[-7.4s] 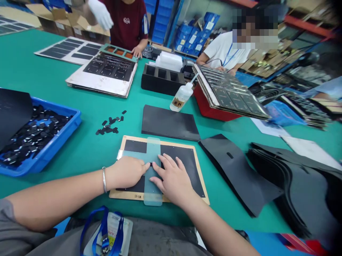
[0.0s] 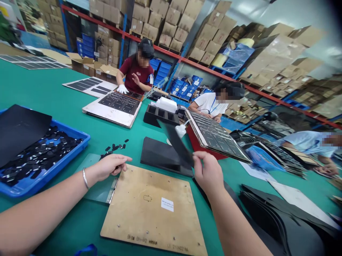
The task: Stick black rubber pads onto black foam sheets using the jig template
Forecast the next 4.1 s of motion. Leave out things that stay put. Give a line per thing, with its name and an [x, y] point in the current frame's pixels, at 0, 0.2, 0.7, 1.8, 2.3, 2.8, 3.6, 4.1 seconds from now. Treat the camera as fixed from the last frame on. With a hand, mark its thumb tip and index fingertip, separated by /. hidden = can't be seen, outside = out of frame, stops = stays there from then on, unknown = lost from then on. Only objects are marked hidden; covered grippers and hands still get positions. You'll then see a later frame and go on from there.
black foam sheet: [175, 144] [151, 199] [145, 214] [151, 206] [150, 205] [157, 206] stops
left hand: [127, 158]/[132, 159] [128, 159]/[131, 163] [127, 175]/[131, 178] [126, 175]/[134, 172] [123, 178]/[133, 172] [119, 188]/[132, 185] [88, 252]/[122, 232] [93, 230]/[97, 196]
right hand: [194, 157]/[192, 156] [162, 221]/[159, 225] [158, 188]/[155, 183] [156, 173]/[159, 177] [152, 186]/[150, 177] [145, 253]/[139, 227] outside/[143, 234] [162, 245]/[154, 236]

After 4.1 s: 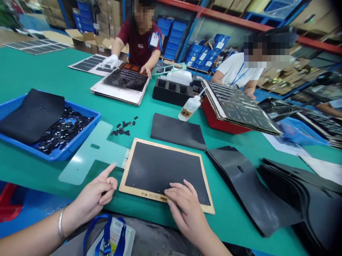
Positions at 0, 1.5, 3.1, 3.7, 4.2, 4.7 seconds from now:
small black rubber pad: hidden [160, 160] [159, 165] [159, 164] [155, 152] [158, 158]
left hand: [113, 186]/[114, 164] [162, 160]/[164, 166] [158, 165]/[158, 173] [158, 164]/[157, 170] [154, 153]/[155, 157] [154, 157]/[159, 158]
right hand: [172, 201]/[165, 194] [165, 159]/[163, 164] [165, 168]/[162, 165] [191, 166]/[188, 166] unknown

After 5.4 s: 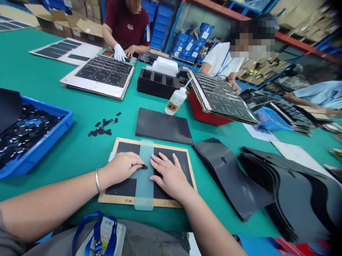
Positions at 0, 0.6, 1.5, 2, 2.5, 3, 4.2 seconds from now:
translucent green T-shaped jig template: [144, 173] [144, 173] [144, 173] [143, 172] [101, 159] [103, 159] [140, 168]
black foam sheet: [155, 172] [155, 172] [155, 172] [155, 172] [155, 172] [146, 174] [237, 176]
small black rubber pad: [144, 167] [146, 168] [142, 167] [140, 169] [140, 169] [140, 169] [225, 160]
left hand: [141, 164]/[146, 165] [143, 167]/[146, 169] [132, 173]/[142, 169] [132, 156]/[136, 154] [115, 131]/[112, 144] [114, 133]/[113, 145] [133, 157]/[135, 153]
right hand: [150, 176]/[149, 160] [150, 177]/[149, 160] [146, 178]/[145, 166] [151, 177]/[149, 160] [177, 174]/[184, 160] [183, 171]/[191, 161] [269, 198]/[263, 201]

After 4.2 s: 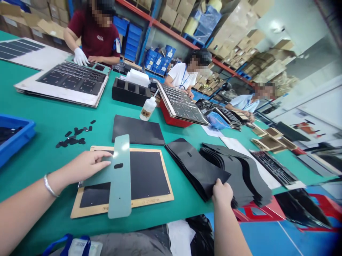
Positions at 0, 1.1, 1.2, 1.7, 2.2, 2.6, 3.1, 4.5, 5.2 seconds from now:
translucent green T-shaped jig template: [118, 171] [122, 177] stops
black foam sheet: [198, 165] [186, 158] [184, 157] [193, 165] stops
small black rubber pad: hidden hidden hidden [112, 171] [121, 171] [120, 169] [120, 170] [123, 170] [124, 170]
left hand: [110, 162]/[113, 157] [111, 166]/[114, 164] [113, 162]/[115, 164] [108, 151]/[121, 156] [119, 171]/[119, 176] [115, 170]/[118, 175] [115, 171]/[116, 177] [118, 169]/[122, 170] [120, 170]/[123, 172]
right hand: [218, 178]/[215, 181] [190, 143]/[192, 141] [187, 141]/[188, 139] [110, 175]/[107, 169] [120, 171]/[120, 173] [123, 168]/[119, 168] [122, 170]/[118, 171] [199, 168]/[193, 165] [128, 182]/[125, 166]

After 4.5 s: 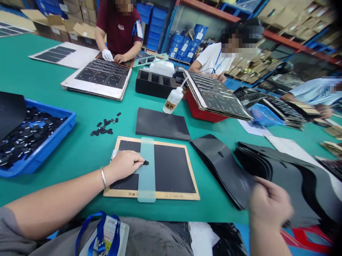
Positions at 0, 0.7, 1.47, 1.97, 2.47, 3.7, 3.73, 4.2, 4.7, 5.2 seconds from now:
translucent green T-shaped jig template: [146, 169] [146, 169] [146, 169] [145, 163] hidden [79, 151] [79, 151] [108, 158] [143, 165] [144, 165]
black foam sheet: [159, 167] [159, 167] [159, 167] [159, 167] [159, 167] hidden hidden hidden [228, 164] [228, 164]
left hand: [142, 161]/[145, 163] [144, 163]/[147, 165] [142, 176]/[144, 164] [146, 202]/[160, 174] unknown
right hand: [237, 172]/[229, 168] [151, 175]/[149, 160] [146, 173]/[146, 162] [175, 164]/[176, 152] [182, 169]/[185, 156] unknown

